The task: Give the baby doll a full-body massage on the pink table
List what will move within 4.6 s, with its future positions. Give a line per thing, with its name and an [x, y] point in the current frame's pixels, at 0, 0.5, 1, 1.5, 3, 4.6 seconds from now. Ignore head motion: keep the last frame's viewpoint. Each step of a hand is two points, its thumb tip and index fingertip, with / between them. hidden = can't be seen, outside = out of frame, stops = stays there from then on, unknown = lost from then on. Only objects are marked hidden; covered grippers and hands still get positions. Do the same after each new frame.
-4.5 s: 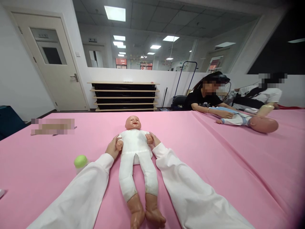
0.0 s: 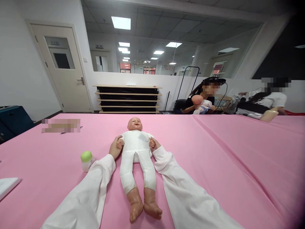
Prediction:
left hand: [122, 145]/[122, 136] [122, 130]/[117, 124] [123, 130]/[124, 125] [123, 130]/[124, 124] unknown

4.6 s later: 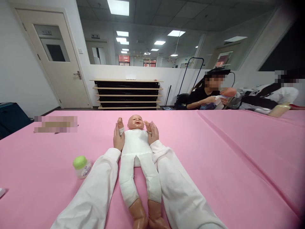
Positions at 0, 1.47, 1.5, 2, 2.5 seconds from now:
left hand: [124, 132]/[116, 123] [114, 132]/[101, 131] [114, 132]/[100, 131] unknown
right hand: [148, 131]/[149, 123] [137, 124]/[139, 119] [135, 123]/[137, 119] unknown

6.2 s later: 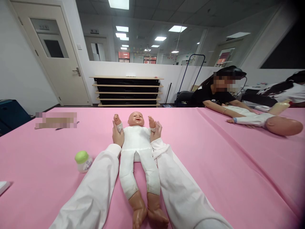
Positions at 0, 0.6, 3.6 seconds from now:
left hand: [122, 129]/[112, 121] [124, 133]/[130, 124] [124, 131]/[123, 120]
right hand: [150, 128]/[149, 121] [146, 132]/[140, 127] unknown

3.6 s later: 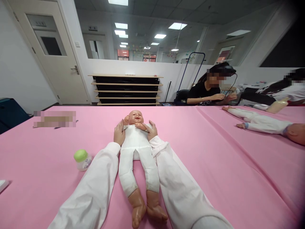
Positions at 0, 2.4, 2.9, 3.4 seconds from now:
left hand: [123, 129]/[122, 119] [117, 128]/[113, 122] [117, 128]/[104, 124] [122, 130]/[125, 120]

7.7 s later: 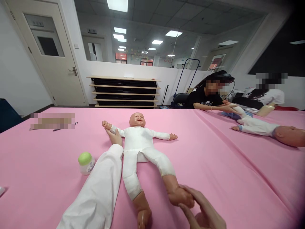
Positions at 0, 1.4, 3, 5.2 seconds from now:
left hand: [116, 129]/[104, 126] [125, 132]/[127, 123] [114, 130]/[104, 131] [114, 130]/[106, 129]
right hand: [183, 200]/[184, 187] [163, 142]/[165, 133] [175, 199]/[174, 185] unknown

